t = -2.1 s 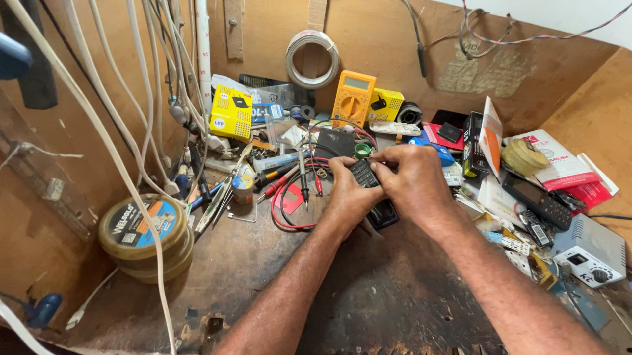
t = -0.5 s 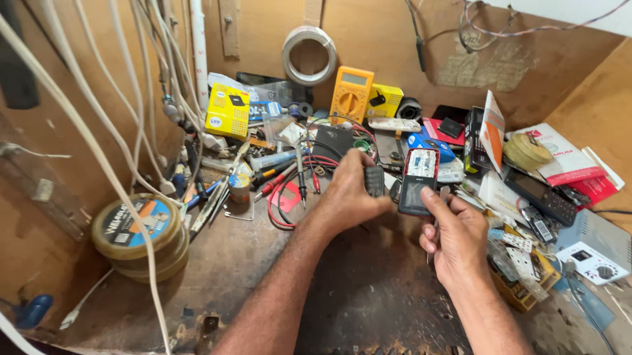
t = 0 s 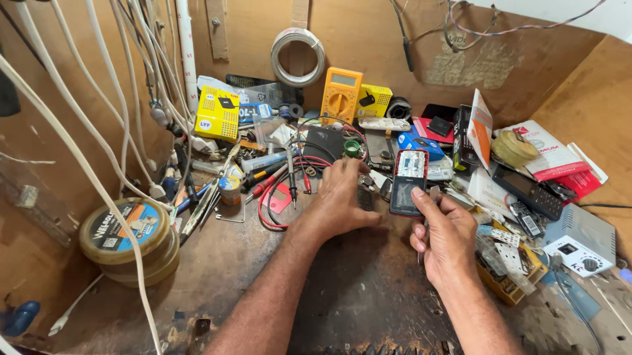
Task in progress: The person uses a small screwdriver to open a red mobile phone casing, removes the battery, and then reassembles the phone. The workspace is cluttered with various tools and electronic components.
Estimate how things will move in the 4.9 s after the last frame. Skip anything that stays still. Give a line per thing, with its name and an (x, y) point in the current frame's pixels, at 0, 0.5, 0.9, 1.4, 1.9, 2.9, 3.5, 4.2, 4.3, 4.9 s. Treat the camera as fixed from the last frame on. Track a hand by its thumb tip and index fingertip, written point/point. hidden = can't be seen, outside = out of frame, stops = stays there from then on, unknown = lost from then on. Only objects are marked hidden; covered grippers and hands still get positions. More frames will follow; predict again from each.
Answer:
red mobile phone body: (409, 182) (387, 168) (367, 164) (373, 166) (372, 168) (367, 169) (372, 165) (378, 172) stops
black phone front cover: (407, 196) (387, 183) (368, 179) (371, 182) (369, 183) (363, 183) (364, 177) (377, 180) (375, 180) (372, 176)
small metal prying tool: (422, 244) (409, 222) (399, 206) (399, 199) (396, 171) (388, 170) (408, 166) (409, 196) stops
left hand: (375, 216)/(363, 169) (378, 173)/(381, 170) (364, 173)/(365, 161) (365, 176)/(367, 155) (363, 175)/(371, 163) (357, 174)/(365, 162) (363, 182)/(366, 148) (361, 154)/(371, 162) (370, 160)/(372, 162) (374, 173)/(373, 158)
right hand: (417, 192)/(421, 201) (397, 180)/(399, 187) (399, 179)/(387, 171) (396, 181)/(395, 172) (394, 173)/(396, 159) (387, 170)/(385, 163) (404, 164)/(411, 156) (384, 192)/(398, 189) (384, 193)/(395, 187) (384, 196)/(390, 193)

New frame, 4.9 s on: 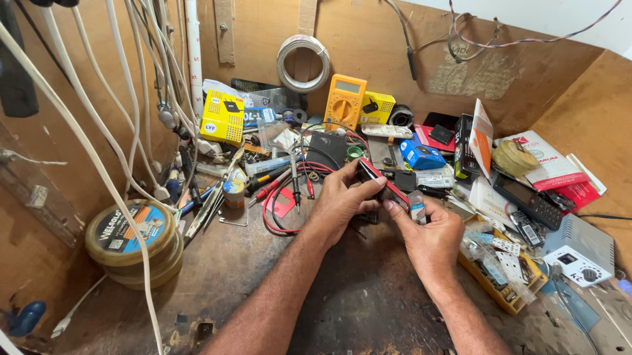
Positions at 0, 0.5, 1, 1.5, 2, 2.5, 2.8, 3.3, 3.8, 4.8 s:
red mobile phone body: (384, 183) (365, 167) (375, 167) (379, 170) (379, 169) (379, 170) (377, 172) (374, 184) stops
black phone front cover: (378, 183) (365, 156) (375, 164) (380, 167) (379, 166) (381, 168) (377, 169) (375, 182) stops
small metal prying tool: (417, 206) (424, 198) (418, 179) (413, 176) (408, 177) (410, 192) (401, 186) (397, 202) (400, 207) (396, 197)
left hand: (381, 181)/(379, 166) (374, 174)/(345, 126) (380, 189)/(371, 140) (373, 192)/(377, 145) (370, 191)/(375, 145) (370, 192)/(377, 145) (372, 194)/(371, 148) (379, 202)/(366, 159) (377, 207)/(368, 165) (387, 189)/(371, 168)
right hand: (390, 204)/(396, 201) (409, 195)/(409, 187) (418, 170)/(414, 164) (413, 171)/(413, 165) (407, 174)/(408, 166) (408, 175)/(404, 175) (402, 173)/(401, 172) (395, 182)/(394, 183) (399, 189)/(398, 190) (396, 181)/(394, 180)

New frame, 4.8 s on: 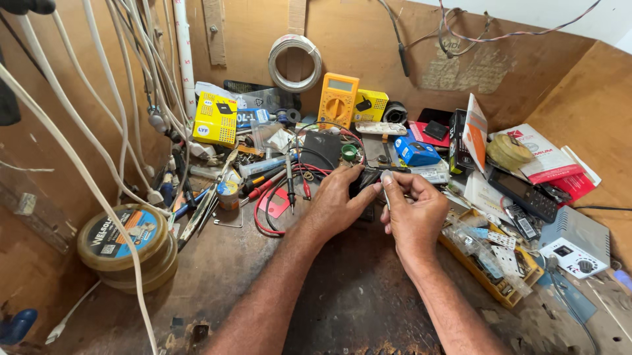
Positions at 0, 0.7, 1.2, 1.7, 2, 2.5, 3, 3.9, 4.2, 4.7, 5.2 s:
red mobile phone body: (366, 182) (366, 182) (363, 180) (364, 182) (354, 164) (357, 187) (364, 190) (375, 190) (377, 189) (380, 185) (379, 200)
black phone front cover: (366, 180) (366, 180) (363, 178) (364, 180) (354, 162) (346, 163) (346, 167) (322, 150) (319, 162) (313, 181) (313, 181)
small metal prying tool: (386, 194) (388, 201) (385, 197) (391, 207) (397, 190) (394, 177) hidden hidden hidden hidden hidden
left hand: (378, 187)/(362, 166) (371, 193)/(363, 162) (369, 195)/(364, 162) (370, 198)/(362, 153) (367, 172)/(351, 132) (362, 165)/(351, 152) (361, 166)/(356, 152) (325, 167)/(311, 137) (325, 165)/(307, 127) (376, 189)/(372, 156) (374, 204)/(378, 166)
right hand: (386, 178)/(384, 178) (387, 185)/(386, 187) (385, 185)/(384, 187) (388, 185)/(387, 186) (393, 188)/(396, 185) (387, 183)/(400, 172) (379, 195)/(377, 185) (394, 194)/(387, 183) (396, 195)/(390, 183) (399, 192)/(393, 181) (375, 199)/(395, 166)

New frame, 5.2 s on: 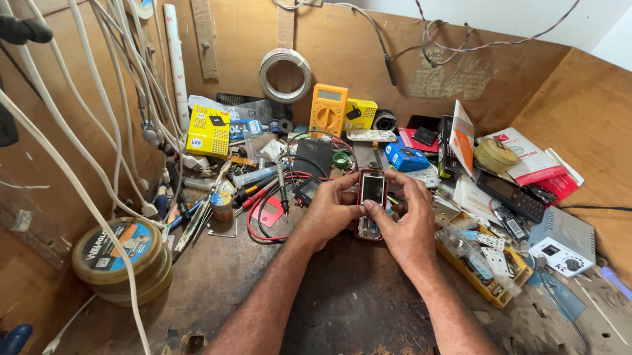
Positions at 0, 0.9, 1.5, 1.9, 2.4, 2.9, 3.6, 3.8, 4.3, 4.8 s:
red mobile phone body: (371, 205) (368, 205) (368, 207) (367, 205) (365, 203) (375, 208) (344, 190) (348, 198) stops
left hand: (366, 210)/(370, 172) (364, 211)/(369, 177) (352, 218)/(364, 178) (351, 215)/(357, 175) (359, 209)/(358, 174) (368, 209)/(379, 182) (335, 181)/(330, 159) (337, 185)/(336, 166) stops
right hand: (367, 204)/(385, 172) (378, 206)/(386, 189) (376, 236)/(375, 223) (373, 235)/(375, 224) (383, 220)/(389, 210) (401, 197)/(399, 188) (377, 189)/(378, 183) (364, 195)/(363, 187) (361, 208)/(346, 197) (361, 209)/(346, 200)

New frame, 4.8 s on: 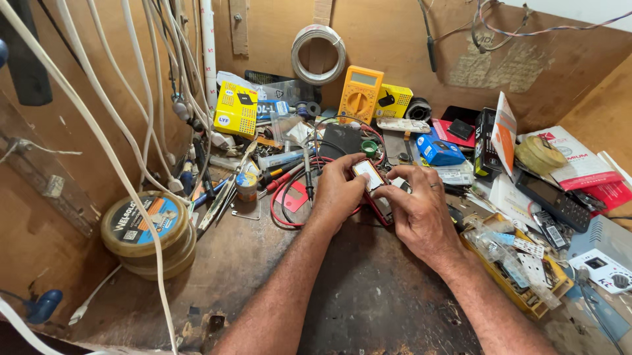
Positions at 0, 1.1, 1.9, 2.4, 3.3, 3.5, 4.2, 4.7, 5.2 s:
right hand: (391, 201)/(376, 190) (390, 196)/(395, 192) (385, 196)/(393, 193) (387, 196)/(395, 192) (393, 195)/(396, 183) (386, 196)/(391, 176) (382, 194)/(396, 172) (393, 190)/(413, 177) (386, 195)/(401, 176)

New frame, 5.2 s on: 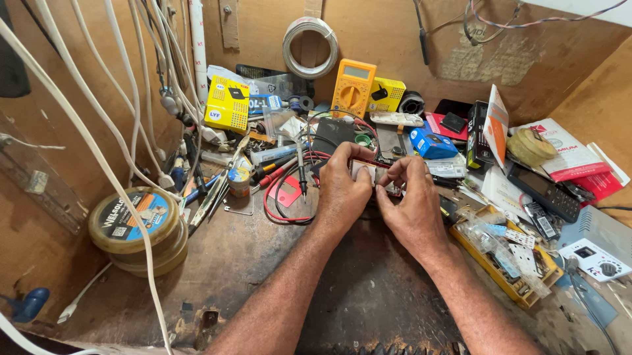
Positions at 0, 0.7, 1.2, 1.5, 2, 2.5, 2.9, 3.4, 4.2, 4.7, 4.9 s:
red mobile phone body: (375, 176) (378, 175) (380, 170) (387, 170) (384, 172) (390, 173) (393, 173) (392, 174) (381, 177) stops
left hand: (360, 169)/(365, 156) (360, 168)/(363, 154) (368, 170)/(365, 145) (393, 190)/(374, 152) (379, 192)/(374, 152) (373, 189)/(389, 153) (372, 193)/(391, 154) (373, 191)/(391, 152) (376, 194)/(376, 160) stops
right hand: (379, 189)/(394, 169) (388, 184)/(408, 168) (394, 183)/(410, 155) (406, 178)/(412, 158) (401, 185)/(406, 182) (392, 189)/(396, 184) (390, 191)/(398, 188) (387, 190)/(396, 188) (406, 183)/(411, 184) (410, 184)/(417, 185) (412, 184)/(418, 184)

